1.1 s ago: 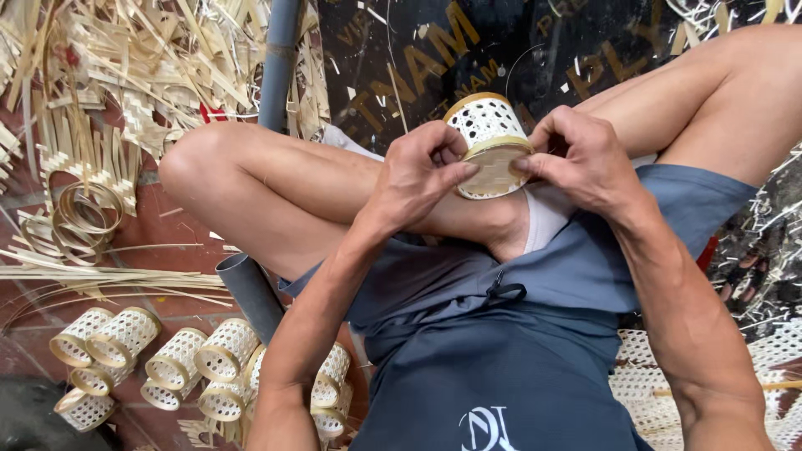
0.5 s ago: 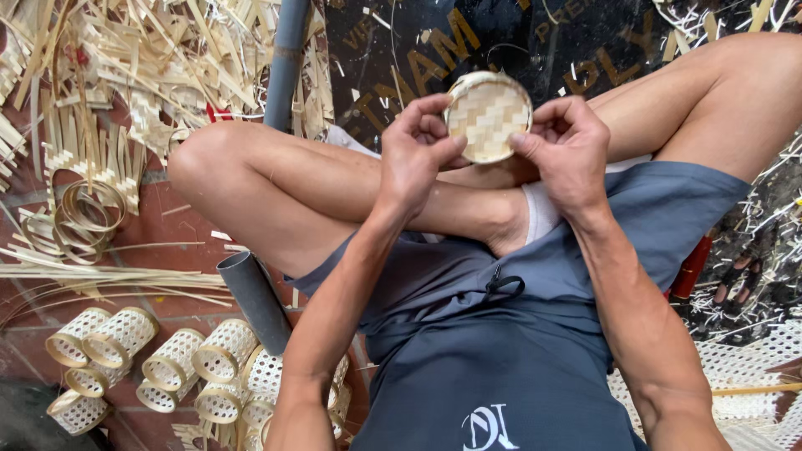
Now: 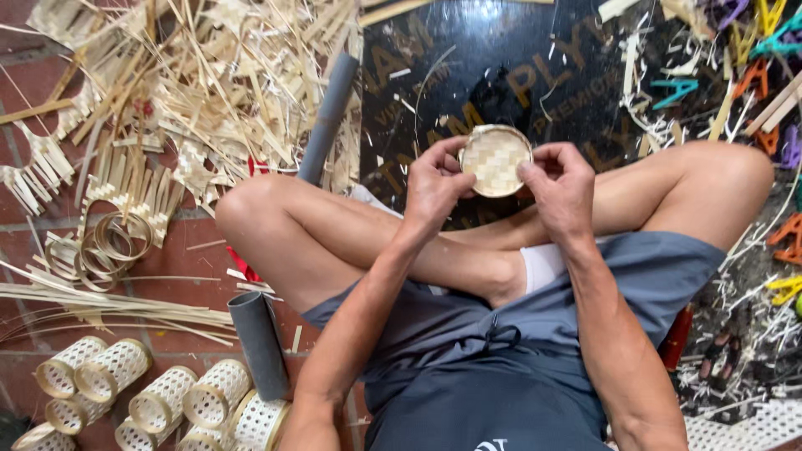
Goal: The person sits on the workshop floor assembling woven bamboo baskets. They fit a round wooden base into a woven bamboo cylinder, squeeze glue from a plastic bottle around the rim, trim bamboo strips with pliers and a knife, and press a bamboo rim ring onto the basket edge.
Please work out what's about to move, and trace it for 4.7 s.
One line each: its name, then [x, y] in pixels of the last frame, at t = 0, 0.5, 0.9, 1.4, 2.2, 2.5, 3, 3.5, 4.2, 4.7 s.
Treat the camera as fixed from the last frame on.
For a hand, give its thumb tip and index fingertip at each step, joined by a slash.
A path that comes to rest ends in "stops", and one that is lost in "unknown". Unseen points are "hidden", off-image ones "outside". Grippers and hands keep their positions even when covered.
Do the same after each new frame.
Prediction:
woven bamboo cylinder basket with round base: [496, 160] [503, 146] [513, 164] [515, 214] [506, 211] [503, 212] [495, 179] [488, 139] [484, 146] [484, 146]
flat bamboo strip: hidden outside outside outside outside outside outside outside outside [300, 87]
left hand: [474, 173]/[469, 140] [471, 150]/[469, 139] [484, 147]/[464, 126] [489, 197]/[492, 185] [485, 194]/[487, 174] [487, 192]/[487, 179] [465, 134]/[475, 130] [461, 144]/[458, 125] [391, 96]/[387, 87] [227, 59]/[239, 67]
right hand: [523, 167]/[533, 158] [549, 148]/[550, 146] [528, 139]/[525, 119] [543, 211]/[546, 172] [519, 202]/[522, 176] [513, 207]/[523, 181] [537, 177]/[535, 163] [515, 134]/[515, 127] outside [582, 179]/[591, 156]

